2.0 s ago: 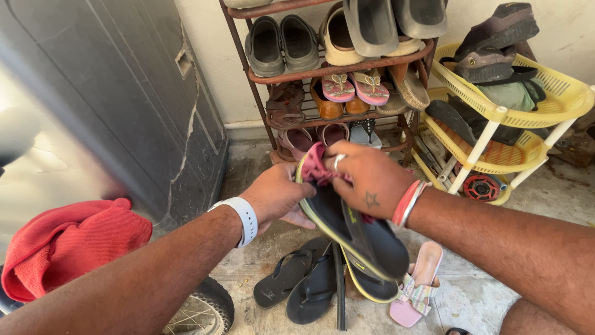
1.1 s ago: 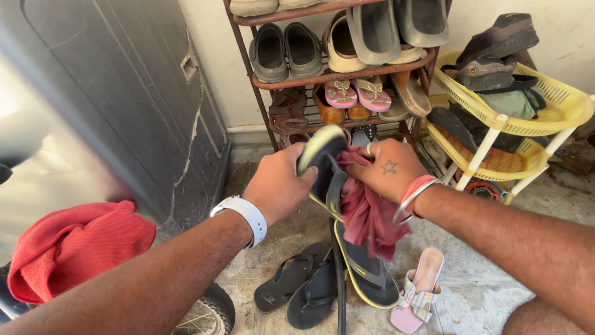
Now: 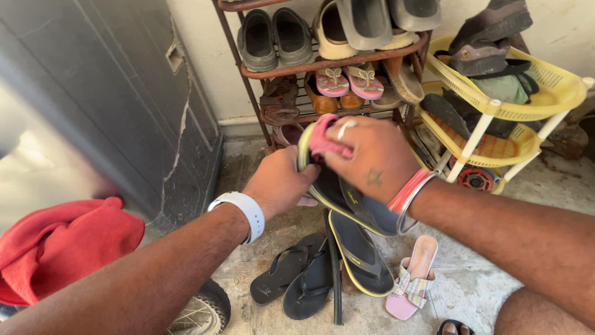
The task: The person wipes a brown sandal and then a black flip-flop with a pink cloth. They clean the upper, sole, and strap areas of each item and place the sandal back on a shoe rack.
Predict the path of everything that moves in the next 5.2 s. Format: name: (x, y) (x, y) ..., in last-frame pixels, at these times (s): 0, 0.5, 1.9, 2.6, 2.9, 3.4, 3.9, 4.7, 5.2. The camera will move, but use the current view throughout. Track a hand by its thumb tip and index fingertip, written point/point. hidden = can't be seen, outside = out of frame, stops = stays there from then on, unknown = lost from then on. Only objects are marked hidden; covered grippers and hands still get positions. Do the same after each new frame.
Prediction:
black flip-flop with yellow trim: (346, 195) (273, 138) (287, 161) (313, 168) (305, 166) (340, 136) (345, 138) (311, 134) (307, 138)
pink cloth: (325, 138) (306, 145) (315, 154) (373, 231) (350, 204) (321, 197) (311, 197) (362, 160) (356, 165)
left hand: (317, 167)/(316, 169) (274, 142)/(285, 147) (276, 132)/(292, 149) (277, 149)/(284, 157) (259, 141)/(269, 153) (282, 146)/(300, 152) (286, 147)/(301, 151) (260, 137)/(272, 140) (254, 137)/(258, 138)
right hand: (326, 156)/(327, 140) (329, 186)/(308, 173) (325, 184)/(322, 172) (337, 215)/(342, 204) (341, 160)/(332, 159) (315, 185)/(304, 153) (311, 184)/(302, 149) (361, 145)/(367, 133) (363, 161)/(357, 156)

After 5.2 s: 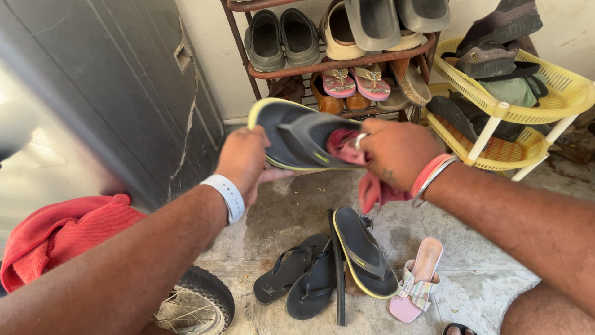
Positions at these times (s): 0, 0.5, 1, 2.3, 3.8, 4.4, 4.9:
black flip-flop with yellow trim: (314, 138) (319, 157) (314, 162) (312, 166) (304, 160) (308, 177) (293, 162)
pink cloth: (363, 166) (372, 204) (398, 164) (361, 189) (360, 181) (360, 169) (346, 167)
left hand: (262, 136)/(265, 138) (278, 148)/(289, 155) (249, 133)/(264, 140) (281, 128)/(300, 152) (296, 145)/(296, 147) (282, 145)/(296, 156) (277, 143)/(288, 151)
right hand: (370, 162)/(364, 157) (358, 178)/(334, 165) (393, 139)/(392, 121) (344, 163)/(369, 159) (335, 146)/(349, 143) (354, 148)/(356, 136) (351, 156)/(344, 143)

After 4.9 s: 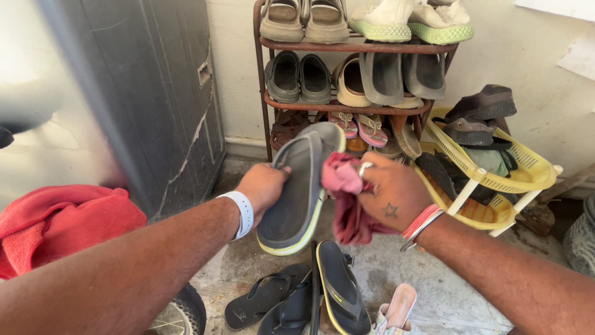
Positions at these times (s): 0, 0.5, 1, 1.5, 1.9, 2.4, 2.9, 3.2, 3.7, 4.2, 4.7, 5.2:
pink cloth: (350, 200) (352, 207) (361, 198) (357, 201) (347, 225) (334, 224) (333, 219) (332, 191) (326, 218) (341, 218) (347, 207) (338, 199)
left hand: (288, 168)/(295, 178) (295, 169)/(301, 178) (297, 172)/(303, 183) (295, 174)/(300, 189) (290, 174)/(294, 189) (293, 174)/(298, 187) (293, 166)/(299, 177) (295, 163)/(303, 169) (292, 164)/(297, 173) (293, 162)/(299, 169) (300, 165)/(304, 176) (293, 159)/(295, 170)
right hand: (356, 191)/(351, 179) (351, 188)/(364, 179) (355, 172)/(367, 167) (353, 181)/(362, 172) (340, 204)/(347, 189) (327, 210)/(332, 189) (323, 215)/(323, 185) (320, 210)/(328, 184) (316, 228)/(327, 202) (327, 203)/(338, 179) (325, 202)/(335, 172) (322, 210)/(332, 181)

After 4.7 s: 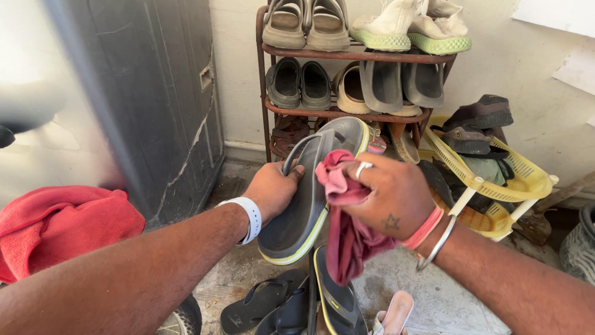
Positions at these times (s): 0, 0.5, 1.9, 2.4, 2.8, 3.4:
black flip-flop with yellow trim: (307, 190) (301, 185) (301, 192) (308, 186) (304, 183) (298, 180)
pink cloth: (348, 212) (338, 204) (354, 213) (314, 252) (310, 234) (299, 253)
left hand: (301, 169)/(305, 180) (293, 163)/(295, 174) (295, 176)/(304, 188) (294, 183)/(292, 193) (290, 181)/(287, 191) (276, 171)/(276, 183)
right hand: (325, 207)/(336, 177) (323, 215)/(333, 186) (334, 197)/(346, 171) (306, 254)/(309, 223) (310, 256)/(309, 223) (300, 283)/(295, 245)

